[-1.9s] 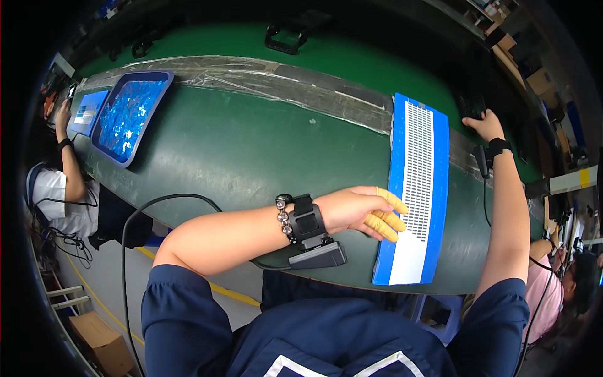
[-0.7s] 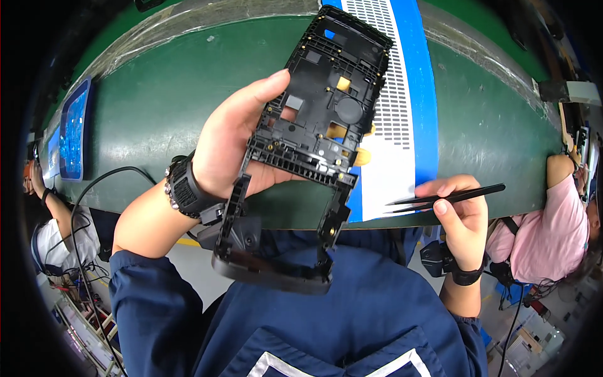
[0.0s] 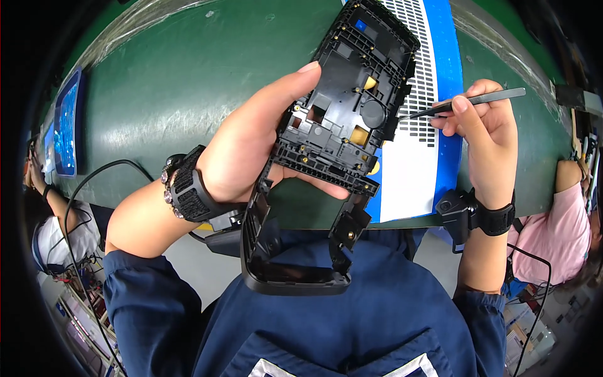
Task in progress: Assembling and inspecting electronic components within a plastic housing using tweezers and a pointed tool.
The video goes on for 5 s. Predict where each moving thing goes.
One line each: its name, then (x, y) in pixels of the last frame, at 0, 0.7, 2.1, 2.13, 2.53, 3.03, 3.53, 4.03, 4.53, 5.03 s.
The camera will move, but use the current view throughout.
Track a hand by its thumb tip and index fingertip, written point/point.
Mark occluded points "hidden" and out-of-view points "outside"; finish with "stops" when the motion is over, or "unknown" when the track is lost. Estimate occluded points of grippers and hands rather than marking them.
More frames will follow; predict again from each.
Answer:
black plastic housing: (337, 132) (339, 133) (366, 190) (367, 190) (369, 190) (371, 189) (374, 176) (342, 63) (326, 77) outside
black tweezers: (466, 102) (469, 104) (440, 146) (440, 146) (439, 145) (439, 145) (448, 136) (545, 114) (541, 102) (510, 78)
left hand: (305, 60)/(359, 87) (310, 64)/(359, 84) (333, 200)/(374, 139) (333, 199)/(374, 139) (335, 199)/(374, 137) (337, 198)/(375, 137) (337, 184)/(375, 127) (332, 126)/(354, 44) (341, 113)/(356, 65) unknown
right hand: (458, 100)/(467, 92) (462, 102)/(469, 93) (434, 139)/(446, 111) (435, 138)/(446, 111) (435, 138)/(445, 113) (432, 138)/(442, 114) (450, 129)/(456, 101) (562, 113)/(553, 98) (555, 102)/(548, 88) (519, 78)/(512, 76)

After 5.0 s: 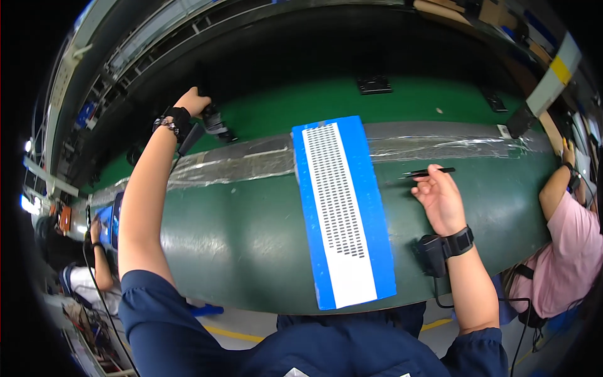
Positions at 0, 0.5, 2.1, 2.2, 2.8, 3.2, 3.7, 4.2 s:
black plastic housing: (374, 85) (374, 85) (304, 234) (305, 237) (299, 237) (313, 254) (320, 262) (321, 268)
black tweezers: (429, 172) (425, 170) (410, 228) (411, 228) (409, 230) (410, 230) (410, 232) (390, 244)
left hand: (211, 100)/(205, 95) (353, 68)/(377, 61) (276, 199)/(294, 192) (277, 202)/(295, 194) (262, 200)/(292, 203) (275, 256)/(308, 216) (291, 279)/(315, 209) (293, 283)/(322, 222)
right hand: (435, 167)/(431, 169) (430, 164)/(428, 167) (407, 228)/(411, 221) (407, 227)/(411, 220) (405, 229)/(412, 221) (405, 228)/(412, 221) (409, 225)/(413, 217) (390, 231)/(398, 216)

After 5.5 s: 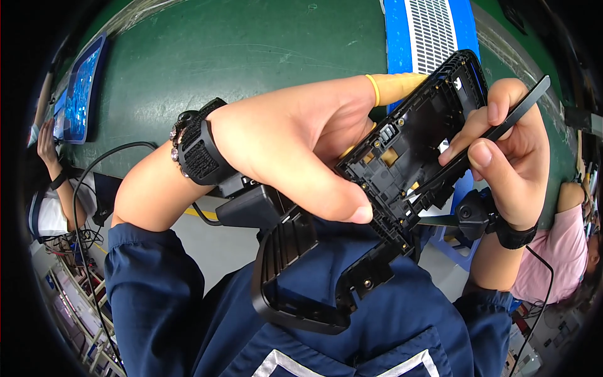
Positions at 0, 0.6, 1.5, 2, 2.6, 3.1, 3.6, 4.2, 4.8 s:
black plastic housing: (391, 179) (391, 181) outside outside outside stops
black plastic housing: (512, 13) (512, 13) (512, 13) (512, 13) hidden hidden (390, 90) (373, 102) (380, 142)
black tweezers: (482, 143) (479, 145) (521, 83) (519, 75) (518, 76) (518, 74) (521, 85) (499, 142) (497, 140)
left hand: (356, 214)/(424, 99) (361, 216)/(428, 104) outside unknown
right hand: (478, 139)/(491, 109) (471, 144)/(486, 112) (534, 85)/(527, 82) (530, 76)/(523, 76) (525, 75)/(517, 74) (528, 75)/(521, 74) (538, 91)/(529, 87) (495, 139)/(500, 132) (494, 137)/(498, 128)

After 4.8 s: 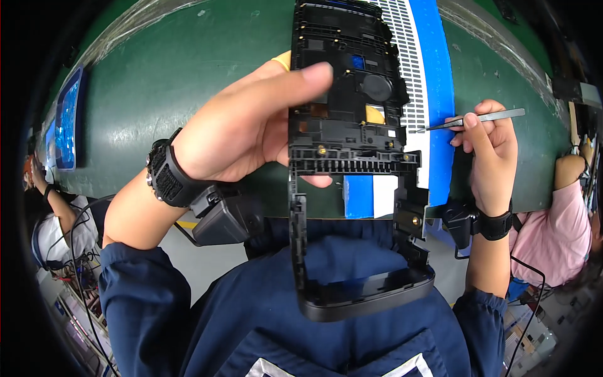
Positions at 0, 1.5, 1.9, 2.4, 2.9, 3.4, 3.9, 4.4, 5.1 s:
black plastic housing: (351, 137) (338, 195) (339, 198) (339, 196) (340, 197) (342, 184) (305, 3) outside outside
black tweezers: (474, 119) (431, 151) (430, 145) (424, 136) (421, 137) (478, 105) (500, 57) (495, 49) (495, 50)
left hand: (324, 61)/(340, 64) (316, 226)/(396, 121) (327, 226)/(407, 125) (323, 215)/(392, 129) (330, 219)/(394, 133) (309, 213)/(388, 103) (280, 22)/outside unknown
right hand: (469, 116)/(474, 106) (426, 153)/(440, 94) (431, 138)/(436, 87) (419, 128)/(427, 84) (414, 133)/(425, 89) (496, 88)/(488, 58) (510, 55)/(503, 54) (504, 47)/(501, 50) (504, 48)/(501, 51)

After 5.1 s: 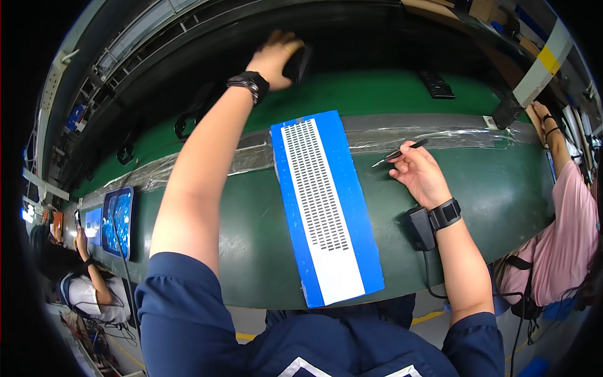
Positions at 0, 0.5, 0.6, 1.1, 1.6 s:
black plastic housing: (300, 62) (258, 181) (260, 196) (297, 230) (286, 251)
black tweezers: (400, 153) (401, 150) (399, 150) (399, 167) (379, 217)
left hand: (286, 70)/(299, 42) (255, 110)/(270, 108) (259, 121)/(273, 131) (281, 201)/(300, 199) (260, 226)/(283, 224)
right hand: (406, 146)/(406, 149) (406, 142)/(404, 149) (405, 142)/(401, 149) (412, 156)/(406, 163) (376, 218)/(382, 208)

